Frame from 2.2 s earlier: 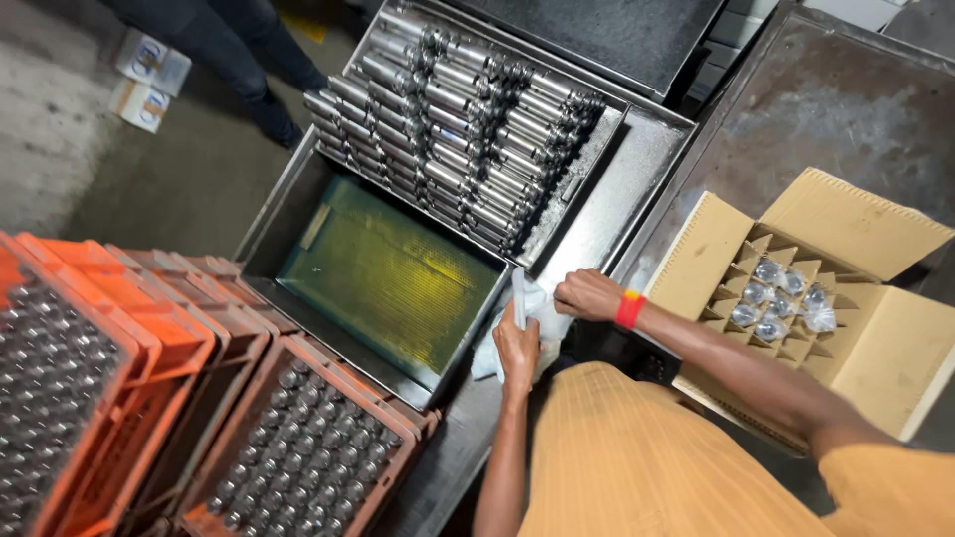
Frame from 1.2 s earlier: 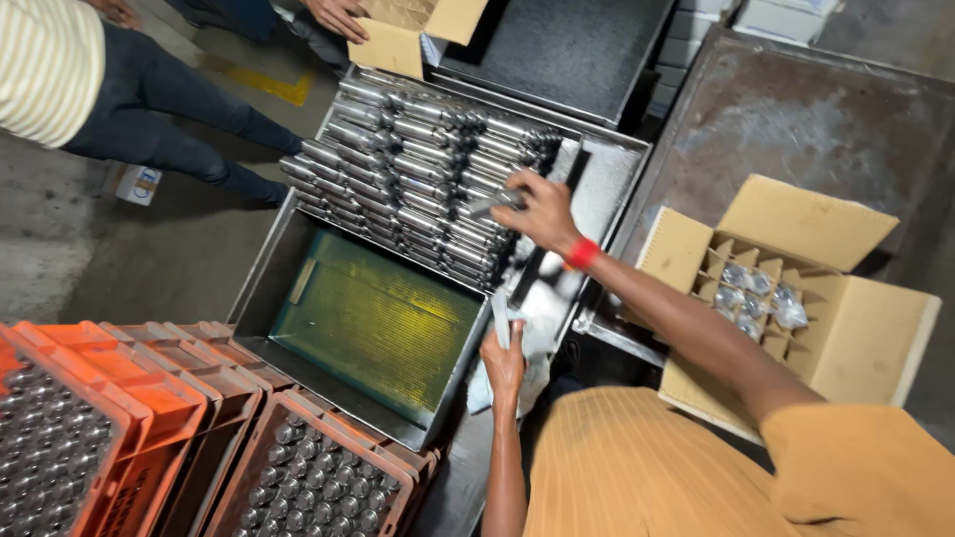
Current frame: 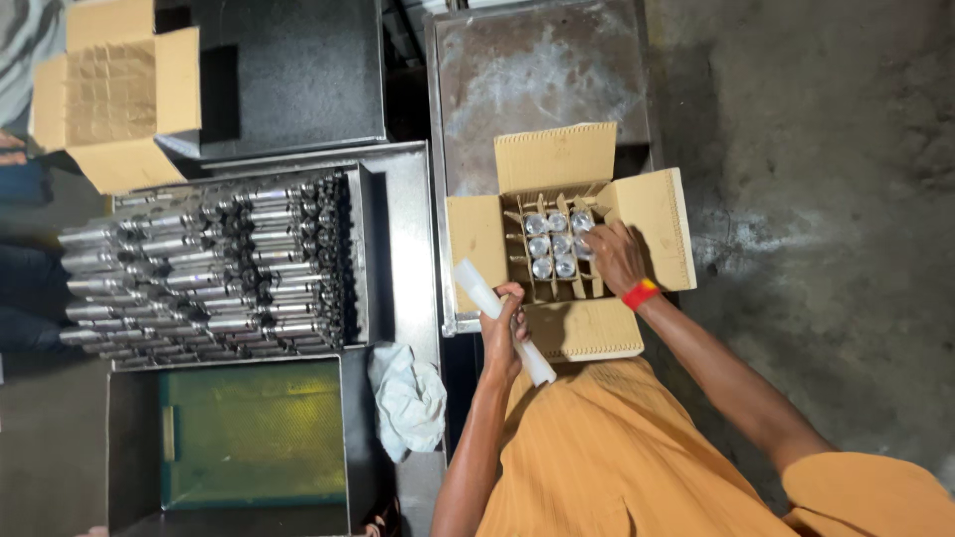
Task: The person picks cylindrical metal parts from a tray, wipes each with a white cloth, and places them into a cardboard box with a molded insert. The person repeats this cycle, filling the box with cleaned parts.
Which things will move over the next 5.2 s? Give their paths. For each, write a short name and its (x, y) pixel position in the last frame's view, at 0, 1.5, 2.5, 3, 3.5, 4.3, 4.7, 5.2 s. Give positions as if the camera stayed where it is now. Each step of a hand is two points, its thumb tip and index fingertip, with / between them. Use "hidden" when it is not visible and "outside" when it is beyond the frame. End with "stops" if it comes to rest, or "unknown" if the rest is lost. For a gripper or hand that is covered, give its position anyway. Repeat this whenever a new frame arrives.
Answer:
bundle of clear plastic sleeves: (503, 319) (410, 348) (391, 371) (507, 336) (497, 307) (498, 259) (495, 268) (504, 264)
cylindrical steel pin: hidden hidden (260, 277) (503, 311) (583, 267) stops
left hand: (520, 294)/(517, 294) (438, 360)/(420, 339) (405, 371)/(412, 369) (492, 334)/(499, 314) (527, 299)/(521, 294) (513, 280)/(482, 260) (507, 288)/(478, 268) (514, 283)/(485, 261)
right hand: (593, 238)/(578, 234) (447, 347)/(463, 338) (252, 293)/(262, 271) (519, 314)/(519, 298) (590, 289)/(584, 264) (610, 274)/(609, 272) (606, 263)/(602, 260) (612, 243)/(609, 248)

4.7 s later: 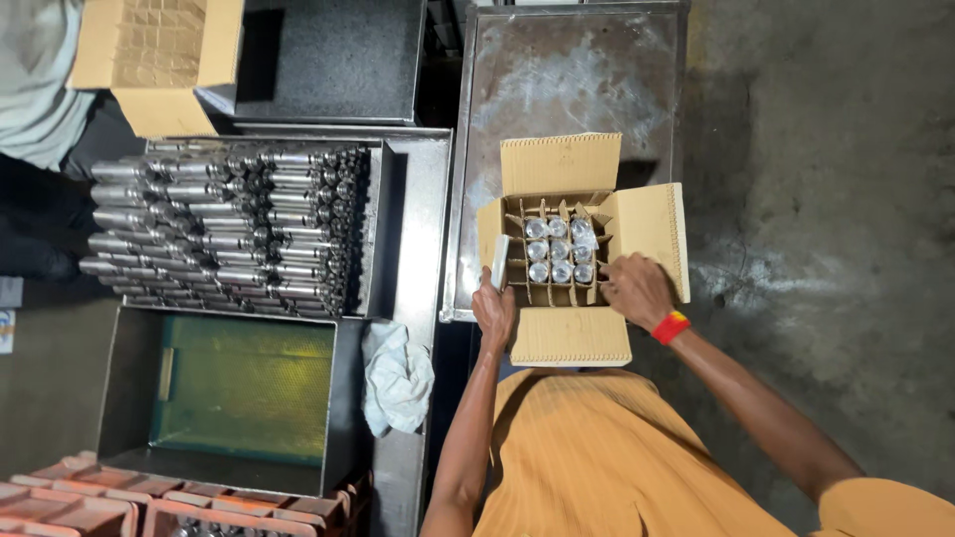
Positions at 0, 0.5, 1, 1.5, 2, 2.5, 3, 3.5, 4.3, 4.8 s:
bundle of clear plastic sleeves: (500, 263) (508, 260) (533, 351) (475, 332) (440, 316) (411, 337) (392, 359) (390, 347) (503, 300) (440, 314)
cylindrical steel pin: hidden hidden hidden hidden hidden hidden (294, 212) (321, 235) (537, 319) (519, 289)
left hand: (508, 283)/(483, 260) (516, 280)/(491, 254) (549, 344)/(555, 328) (475, 311)/(476, 303) (450, 321)/(450, 314) (422, 343)/(395, 324) (410, 355)/(410, 346) (401, 345)/(408, 342) (531, 305)/(536, 299) (471, 314)/(466, 309)
right hand: (608, 274)/(605, 270) (617, 255)/(615, 259) (508, 277)/(522, 290) (505, 330)/(509, 324) (489, 326)/(511, 330) (440, 325)/(453, 313) (289, 219)/(281, 205) (317, 255)/(319, 224) (529, 338)/(535, 296) (520, 313)/(520, 288)

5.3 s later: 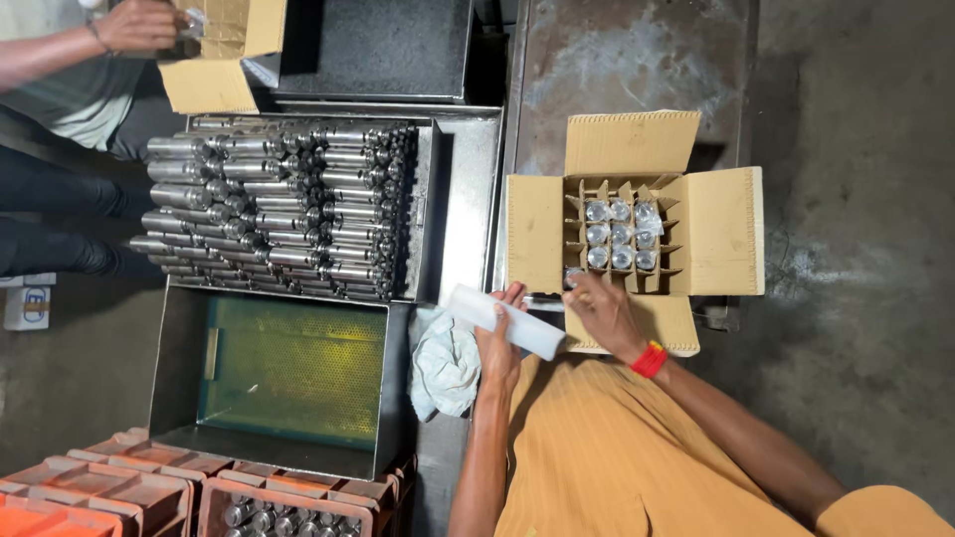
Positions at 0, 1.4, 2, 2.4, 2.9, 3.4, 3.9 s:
bundle of clear plastic sleeves: (504, 322) (426, 345) (429, 346) (435, 316) (555, 312) (525, 319) (532, 323)
cylindrical steel pin: hidden hidden (348, 198) (466, 289) (585, 293) (594, 281) (597, 279)
left hand: (501, 303)/(502, 293) (444, 338)/(431, 330) (442, 336)/(446, 339) (444, 302)/(452, 302) (561, 276)/(570, 275) (541, 289)/(540, 287) (524, 305)/(531, 296)
right hand: (565, 302)/(569, 279) (408, 230)/(415, 237) (353, 204)/(351, 188) (467, 301)/(469, 272) (584, 325)/(589, 278) (589, 285)/(589, 279) (556, 317)/(557, 319)

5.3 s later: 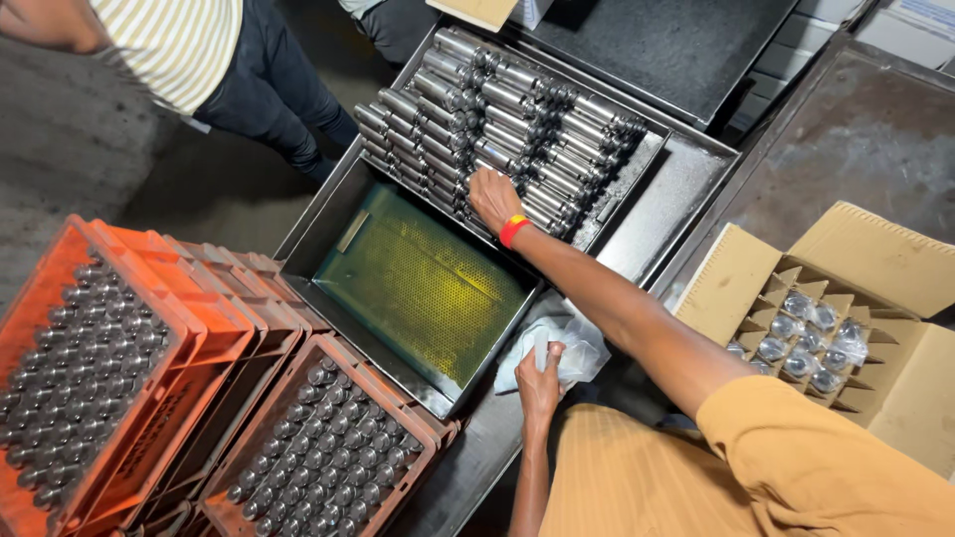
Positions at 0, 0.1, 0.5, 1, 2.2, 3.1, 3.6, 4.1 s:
bundle of clear plastic sleeves: (540, 349) (543, 351) (557, 330) (711, 364) (657, 364) (635, 350) (569, 319) (542, 326)
cylindrical steel pin: (486, 182) (491, 186) (562, 236) (720, 364) (783, 387) stops
left hand: (558, 345)/(561, 349) (561, 344)/(563, 351) (575, 326)/(577, 329) (705, 359)/(731, 350) (683, 343)/(679, 343) (671, 363)/(680, 326) (592, 323)/(591, 321) (565, 327)/(567, 328)
right hand: (473, 185)/(477, 177) (481, 188)/(484, 185) (552, 246)/(563, 220) (719, 388)/(735, 363) (681, 381)/(686, 371) (661, 361)/(667, 378) (614, 170)/(612, 166) (580, 138)/(582, 111)

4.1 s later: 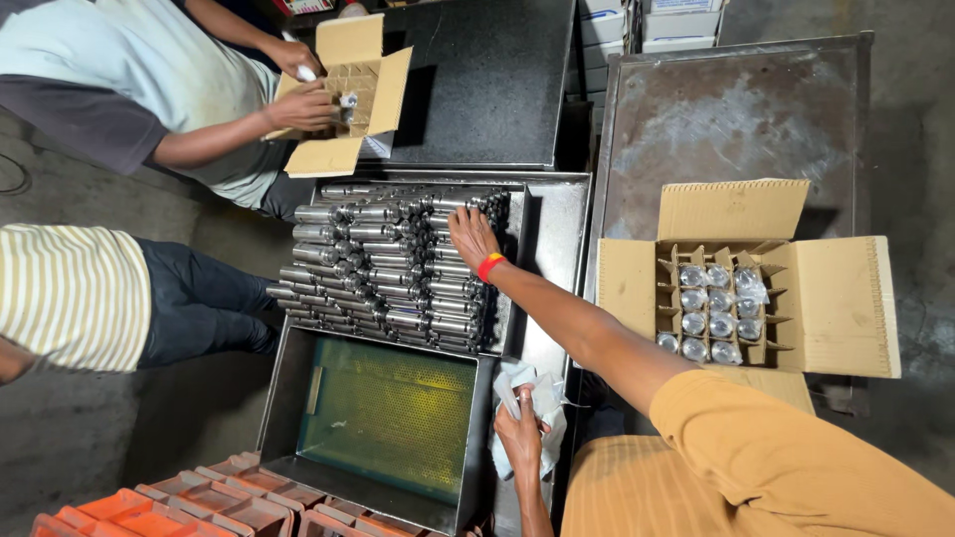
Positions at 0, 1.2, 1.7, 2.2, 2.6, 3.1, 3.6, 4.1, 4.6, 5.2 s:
bundle of clear plastic sleeves: (507, 397) (647, 362) (622, 362) (636, 371) (630, 369) (553, 371) (534, 373) (518, 391) (541, 363) (708, 380)
cylindrical steel pin: (463, 218) (683, 352) (743, 350) (752, 354) stops
cylindrical steel pin: hidden hidden hidden hidden hidden hidden hidden (454, 199) (550, 292) (714, 354)
left hand: (526, 389)/(531, 387) (660, 335)/(662, 334) (651, 350)/(649, 347) (637, 353)/(638, 347) (636, 361)/(635, 354) (553, 348)/(570, 346) (552, 380)/(540, 364) (536, 388)/(539, 393) (558, 357)/(562, 369) (688, 374)/(715, 358)
right hand: (456, 227)/(445, 208) (678, 377)/(671, 344) (732, 354)/(730, 334) (759, 326)/(766, 331) (667, 374)/(662, 383) (627, 371)/(654, 383) (555, 349)/(561, 340) (440, 209)/(439, 191) (548, 303)/(558, 279) (739, 369)/(730, 358)

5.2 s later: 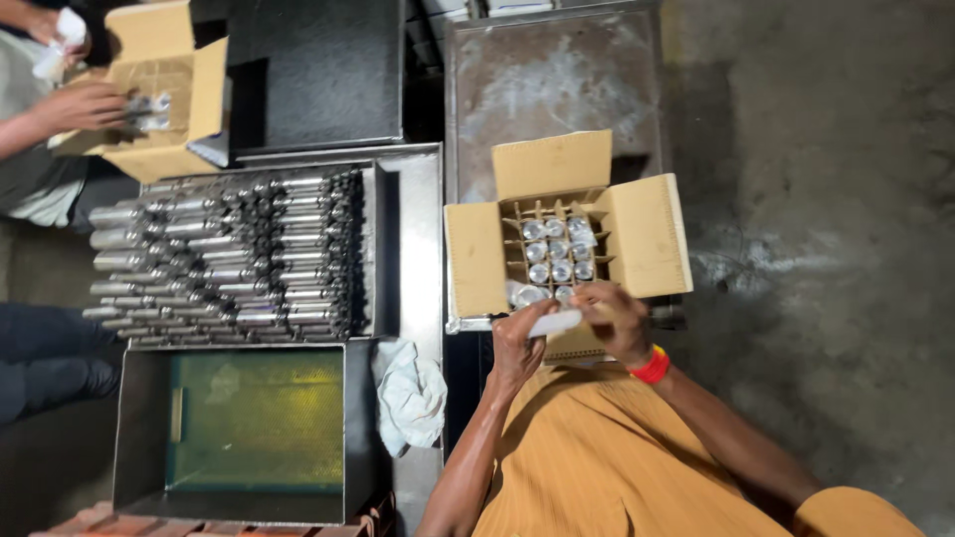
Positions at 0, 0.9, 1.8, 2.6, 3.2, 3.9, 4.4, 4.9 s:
bundle of clear plastic sleeves: (552, 322) (507, 309) (485, 337) (412, 367) (382, 389) (398, 384) (407, 348) (484, 308)
cylindrical steel pin: (555, 298) (614, 291) stops
cylindrical steel pin: hidden hidden hidden hidden (251, 286) (243, 265) (414, 304) (527, 297)
left hand: (537, 321)/(555, 301) (531, 306)/(531, 308) (482, 321)/(489, 314) (390, 334)/(402, 327) (390, 383)/(397, 382) (405, 373)/(413, 376) (411, 336)/(423, 340) (491, 283)/(498, 285)
right hand: (579, 308)/(569, 299) (605, 301)/(599, 280) (522, 336)/(524, 333) (451, 333)/(478, 338) (249, 296)/(260, 279) (236, 277)/(237, 268) (419, 320)/(415, 292) (541, 324)/(528, 288)

